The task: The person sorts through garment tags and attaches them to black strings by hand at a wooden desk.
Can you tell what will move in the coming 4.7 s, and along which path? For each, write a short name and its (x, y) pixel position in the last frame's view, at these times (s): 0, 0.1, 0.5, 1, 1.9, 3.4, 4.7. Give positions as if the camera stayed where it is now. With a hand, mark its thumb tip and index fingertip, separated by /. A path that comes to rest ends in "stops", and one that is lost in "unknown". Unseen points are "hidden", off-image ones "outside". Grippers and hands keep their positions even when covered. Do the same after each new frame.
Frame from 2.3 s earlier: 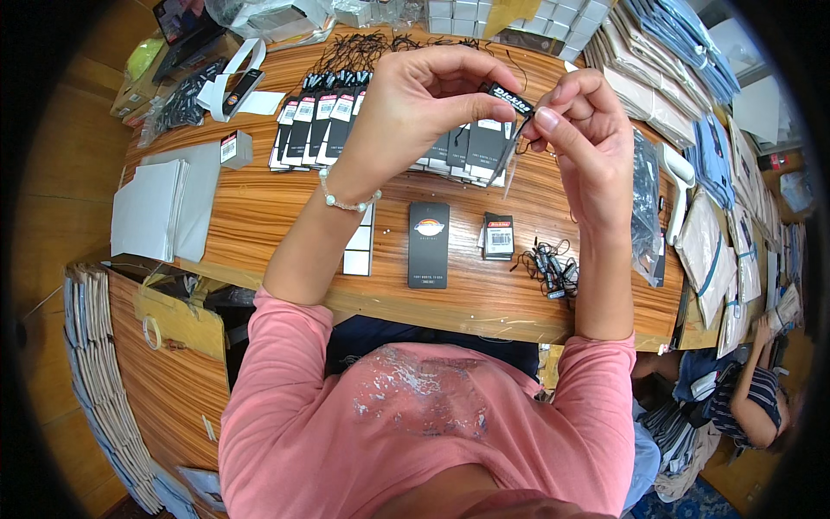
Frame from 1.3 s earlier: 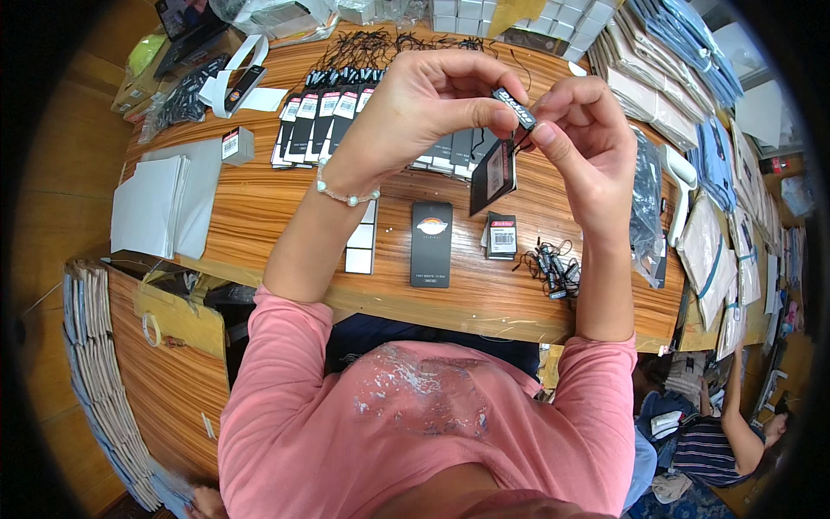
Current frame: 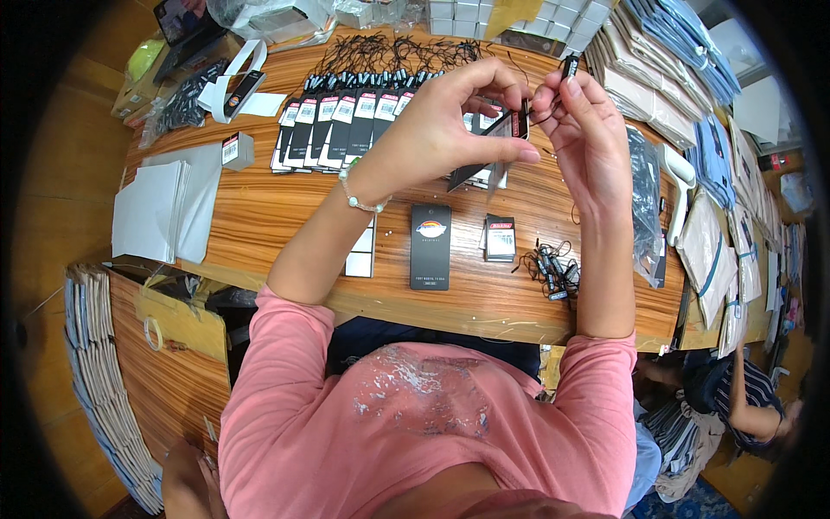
assembled black hang tag set with string: (485, 151) (484, 150) (481, 137) (459, 132) (376, 80) (462, 134) (408, 124)
left hand: (525, 157)/(519, 109) (521, 157)/(514, 107) (524, 159)/(517, 92) (492, 98)/(500, 81) (420, 47)/(414, 22) (469, 107)/(461, 88) (430, 238)/(423, 202)
right hand: (575, 83)/(549, 77) (577, 81)/(551, 75) (576, 80)/(555, 69) (563, 74)/(552, 62) outside (479, 38)/(473, 40) (508, 242)/(513, 215)

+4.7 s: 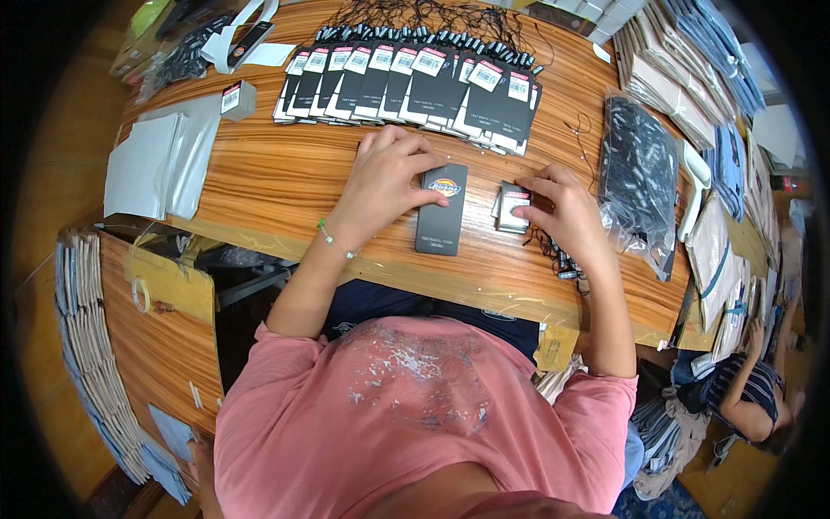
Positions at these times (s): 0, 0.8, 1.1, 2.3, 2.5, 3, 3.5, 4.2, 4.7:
black Dickies logo tag: (441, 209) (426, 200) (531, 189) (556, 218) (530, 152) (524, 124) (542, 123) (527, 52) (533, 65)
small barcode tag: (515, 209) (518, 212) (541, 173) (570, 218) (544, 153) (532, 124) (549, 119) (535, 49) (541, 60)
black string with plastic seal: hidden hidden hidden (604, 183) (583, 116) (600, 69) (595, 69) (524, 105) (526, 116)
left hand: (440, 200)/(436, 163) (437, 174)/(444, 152) (539, 164)/(550, 128) (574, 219)/(582, 215) (543, 148)/(550, 141) (524, 120)/(538, 112) (543, 113)/(557, 100) (527, 48)/(530, 27) (532, 59)/(532, 31)
right hand: (522, 213)/(529, 186) (525, 205)/(527, 182) (562, 173)/(579, 139) (609, 195)/(606, 172) (610, 133)/(602, 111) (688, 126)/(686, 61) (699, 92)/(689, 67) (568, 72)/(577, 75) (561, 68)/(573, 79)

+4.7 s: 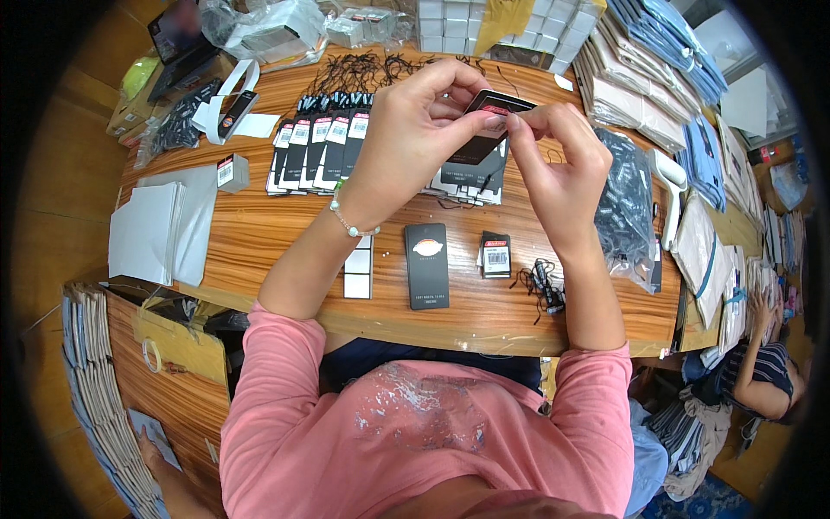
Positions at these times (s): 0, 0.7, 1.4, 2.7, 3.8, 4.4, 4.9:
black Dickies logo tag: (486, 128) (493, 125) (506, 111) (507, 117) (494, 136) (537, 190) (533, 198)
small barcode tag: (494, 121) (498, 120) hidden hidden hidden (535, 188) hidden
black string with plastic seal: (489, 175) (493, 165) (494, 159) (496, 172) (497, 168) (575, 151) (567, 176)
left hand: (488, 119)/(484, 90) (497, 126)/(490, 109) (495, 125)/(491, 112) (500, 131)/(498, 118) (482, 140)/(492, 126) (480, 186)/(497, 130) (358, 238)/(348, 206)
right hand: (515, 122)/(527, 130) (514, 122)/(520, 127) (515, 114)/(513, 122) (514, 119)/(515, 129) (530, 121)/(514, 119) (637, 104)/(613, 92) (662, 123)/(640, 107)

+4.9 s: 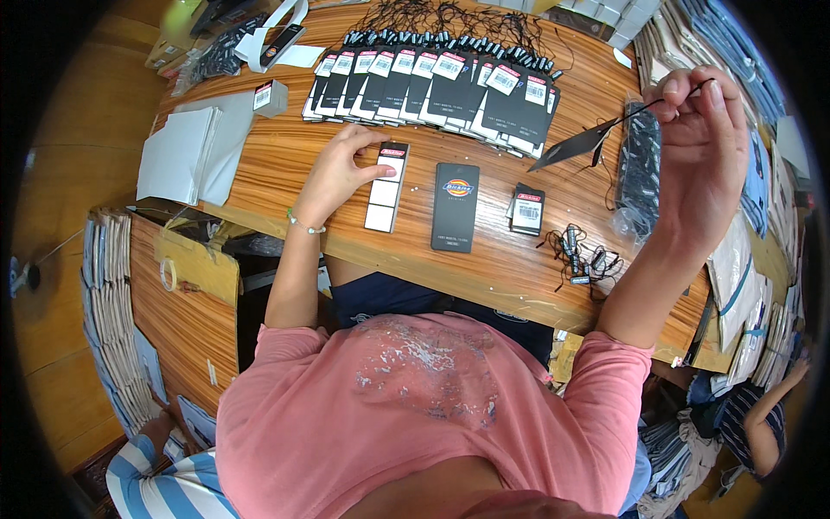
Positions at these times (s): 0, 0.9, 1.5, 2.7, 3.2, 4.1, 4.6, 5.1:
black Dickies logo tag: (573, 145) (581, 170) (578, 147) (535, 120) (504, 126) (529, 118) (580, 135) (589, 118)
black string with plastic seal: (612, 130) (619, 136) (589, 118) (568, 97) (575, 94) (585, 87) (600, 104) (631, 100)
long white label tag: (385, 187) (392, 151) (575, 67) (584, 63) (499, 16) (511, 32) (534, 106) (615, 108)
left hand: (390, 170)/(385, 137) (390, 121)/(390, 100) (565, 75)/(567, 55) (560, 75)/(569, 55) (542, 72)/(569, 63) (547, 82)/(566, 73) (554, 73)/(566, 77) (607, 170)/(585, 120)
right hand: (716, 98)/(694, 75) (646, 99)/(643, 70) (598, 80)/(618, 69) (592, 67)/(609, 53) (587, 59)/(578, 59) (647, 58)/(633, 55) (722, 94)/(713, 64) (722, 104)/(716, 64)

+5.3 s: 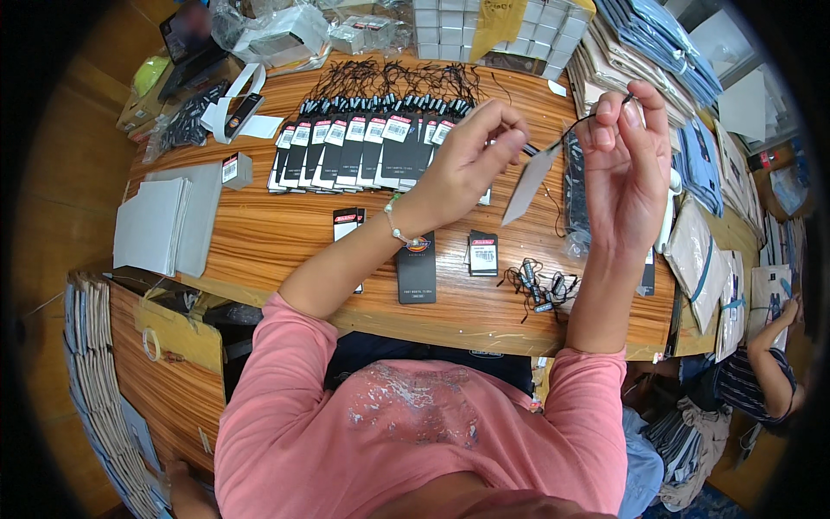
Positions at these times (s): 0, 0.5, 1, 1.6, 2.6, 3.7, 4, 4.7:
black Dickies logo tag: (529, 182) (528, 167) (473, 147) (475, 166) (478, 168) (473, 174) (493, 171) (479, 168)
small barcode tag: (524, 169) (530, 167) (508, 160) (479, 153) hidden (479, 169) (499, 161) (483, 151)
black string with plastic seal: (551, 145) (554, 143) (494, 109) (495, 117) (497, 135) (493, 126) (519, 102) (532, 99)
long white label tag: (528, 187) (507, 180) (485, 174) hidden hidden hidden hidden (481, 203)
left hand: (531, 152)/(527, 145) (528, 167)/(527, 150) (487, 108)/(491, 85) (479, 119)/(487, 93) (480, 139)/(495, 121) (482, 135)/(498, 120) (497, 122)/(495, 83) (490, 113)/(501, 116)
right hand: (640, 120)/(633, 83) (622, 113)/(619, 81) (545, 111)/(539, 91) (531, 120)/(530, 101) (513, 143)/(522, 122) (502, 134)/(500, 118) (524, 108)/(517, 105) (534, 103)/(535, 96)

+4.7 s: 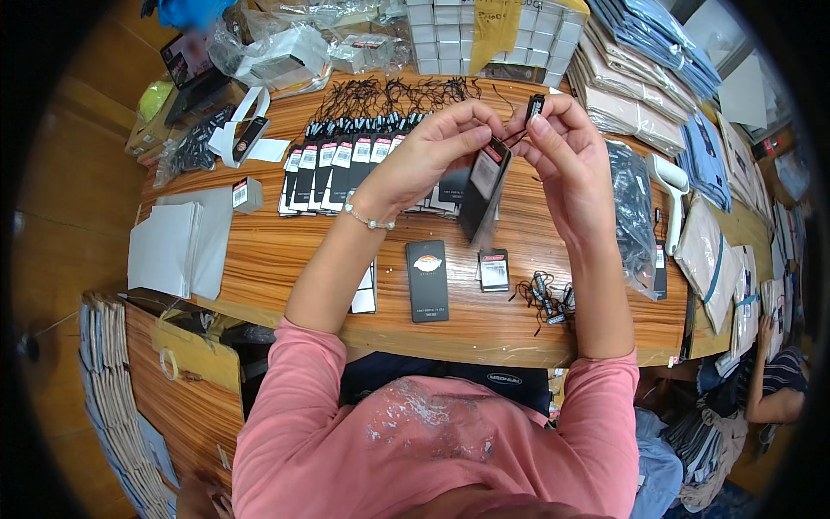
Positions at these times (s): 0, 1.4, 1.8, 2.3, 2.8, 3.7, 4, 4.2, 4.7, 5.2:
black Dickies logo tag: (482, 189) (516, 207) (435, 148) (443, 162) (443, 169) (436, 171) stops
small barcode tag: (486, 170) (522, 185) (440, 125) (440, 142) (442, 150) (436, 152) stops
black string with plastic seal: (532, 114) (576, 117) (463, 74) (450, 91) (448, 104) hidden hidden hidden hidden hidden
long white label tag: (486, 223) (485, 238) (421, 173) (431, 187) hidden hidden hidden hidden hidden hidden
black Dickies logo tag: (427, 280) (427, 280) (427, 280) (427, 280) (427, 280) (427, 280) (427, 280) (427, 280) (432, 280) (442, 308)
small barcode tag: (493, 270) (493, 270) (493, 270) (493, 270) (493, 270) (493, 270) (493, 270) (493, 270) (500, 267) (454, 309)
left hand: (491, 131)/(502, 132) (535, 164)/(543, 154) (446, 113)/(445, 101) (447, 136)/(440, 123) (444, 145)/(436, 129) (485, 197)/(475, 173) (485, 249)/(473, 223) (433, 260)/(422, 226) (430, 273)/(425, 240) (435, 301)/(435, 271)
right hand: (533, 119)/(534, 111) (590, 115)/(585, 90) (470, 59)/(469, 48) (450, 75)/(447, 67) (445, 86)/(442, 81) (532, 181)/(527, 165) (560, 280)/(558, 266) (516, 273)/(519, 252) (510, 265)/(514, 249) (462, 306)/(472, 283)

